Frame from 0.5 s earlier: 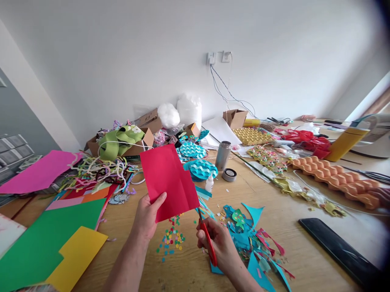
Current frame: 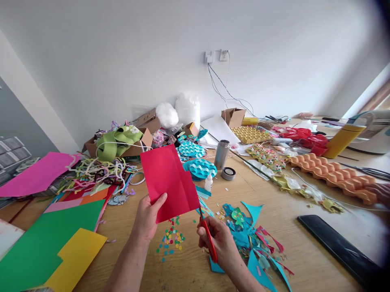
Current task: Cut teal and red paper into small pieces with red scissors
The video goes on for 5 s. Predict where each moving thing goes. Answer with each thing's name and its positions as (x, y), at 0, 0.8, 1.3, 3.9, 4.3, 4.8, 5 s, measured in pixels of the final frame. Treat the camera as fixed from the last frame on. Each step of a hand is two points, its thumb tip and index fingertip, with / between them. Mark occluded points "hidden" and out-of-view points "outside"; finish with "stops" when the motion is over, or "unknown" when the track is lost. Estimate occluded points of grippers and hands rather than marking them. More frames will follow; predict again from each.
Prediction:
red paper sheet: (169, 182) (171, 184) (171, 184) (175, 186) (178, 187) stops
left hand: (167, 194)/(167, 187) (168, 195)/(168, 188) (169, 194)/(169, 189) (175, 197)/(175, 193) (175, 199)/(177, 193) stops

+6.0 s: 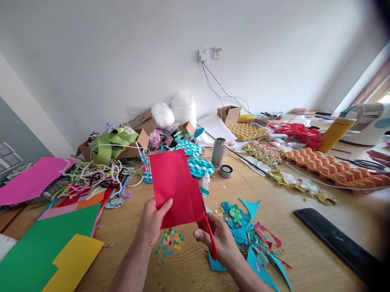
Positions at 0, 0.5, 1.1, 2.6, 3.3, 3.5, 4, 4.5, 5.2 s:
red paper sheet: (175, 190) (178, 191) (177, 191) (179, 192) (180, 194) (181, 194) (182, 196) (179, 193) (170, 187)
red-handled scissors: (209, 230) (209, 228) (210, 227) (210, 225) (211, 225) (211, 225) (213, 225) (217, 221) (224, 223)
right hand: (193, 233)/(201, 230) (197, 221)/(200, 229) (199, 218)/(202, 228) (193, 226)/(203, 228) (194, 222)/(204, 226) (194, 222)/(204, 226) (196, 225)/(205, 226) (203, 216)/(211, 222) (221, 222)/(226, 227)

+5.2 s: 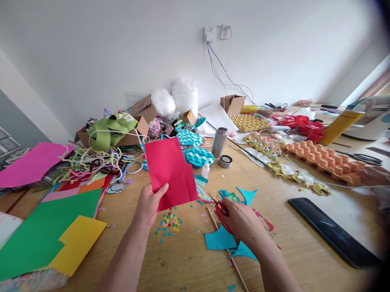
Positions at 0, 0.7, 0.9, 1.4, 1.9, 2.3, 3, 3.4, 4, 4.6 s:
red paper sheet: (170, 174) (178, 179) (180, 180) (183, 181) (184, 182) (179, 179) stops
red-handled scissors: (221, 209) (212, 209) (213, 209) (214, 208) (214, 208) (213, 209) stops
left hand: (169, 185)/(169, 180) (176, 188)/(177, 184) (177, 190)/(178, 185) (180, 191)/(182, 188) (181, 191)/(182, 187) (177, 188)/(177, 184) stops
right hand: (219, 208)/(223, 212) (202, 202)/(204, 212) (203, 201)/(204, 212) (204, 201)/(207, 212) (204, 201)/(208, 211) (205, 201)/(205, 211) (202, 204)/(205, 214) stops

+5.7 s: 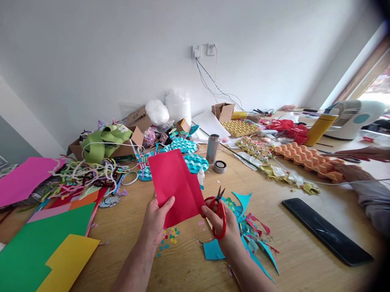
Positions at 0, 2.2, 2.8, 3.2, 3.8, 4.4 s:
red paper sheet: (175, 189) (179, 199) (181, 190) (185, 201) (179, 201) (184, 195)
red-handled scissors: (217, 211) (219, 213) (225, 211) (231, 208) (227, 216) (232, 210)
left hand: (175, 196)/(175, 191) (168, 203)/(174, 182) (151, 203)/(172, 185) (179, 201)/(177, 190) (157, 191)/(153, 179) (164, 211)/(173, 190)
right hand: (203, 207)/(207, 207) (206, 209)/(202, 204) (212, 204)/(213, 203) (218, 200)/(221, 202) (213, 207)/(218, 205) (219, 202)/(224, 203)

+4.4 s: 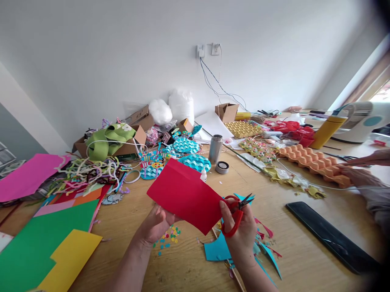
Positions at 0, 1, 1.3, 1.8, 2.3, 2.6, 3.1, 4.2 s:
red paper sheet: (186, 195) (159, 180) (165, 181) (166, 183) (167, 183) (167, 184) (167, 183) (170, 184)
red-handled scissors: (235, 212) (204, 221) (206, 220) (208, 219) (208, 218) stops
left hand: (166, 210)/(175, 190) (170, 192)/(166, 189) (175, 194)/(171, 189) (177, 196)/(173, 192) (178, 196)/(174, 193) stops
right hand: (222, 202)/(226, 204) (195, 217)/(193, 222) (197, 212)/(197, 220) (198, 211)/(199, 220) (198, 210)/(200, 220) (197, 211)/(200, 220) (197, 212)/(203, 220) (198, 210)/(204, 219)

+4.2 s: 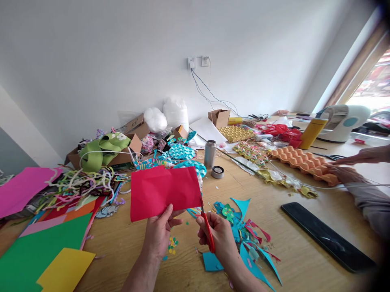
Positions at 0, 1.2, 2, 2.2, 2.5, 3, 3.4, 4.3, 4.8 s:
red paper sheet: (166, 192) (168, 192) (170, 193) (170, 193) (169, 194) (157, 207) (150, 220) (144, 224) (142, 226)
red-handled scissors: (207, 223) (208, 221) (210, 222) (210, 222) (209, 222) (199, 231) (193, 239) (191, 244) (190, 245)
left hand: (176, 206)/(172, 201) (178, 207)/(175, 204) (180, 208)/(177, 206) (180, 208)/(177, 206) (178, 209)/(176, 205) (169, 221)/(165, 217) (163, 233)/(158, 228) (158, 237)/(151, 231) (157, 237)/(151, 233)
right hand: (194, 218)/(201, 227) (196, 216)/(203, 226) (197, 215)/(204, 225) (197, 215)/(205, 225) (196, 216)/(203, 226) (186, 226)/(197, 234) (180, 233)/(192, 242) (178, 236)/(187, 248) (177, 237)/(184, 249)

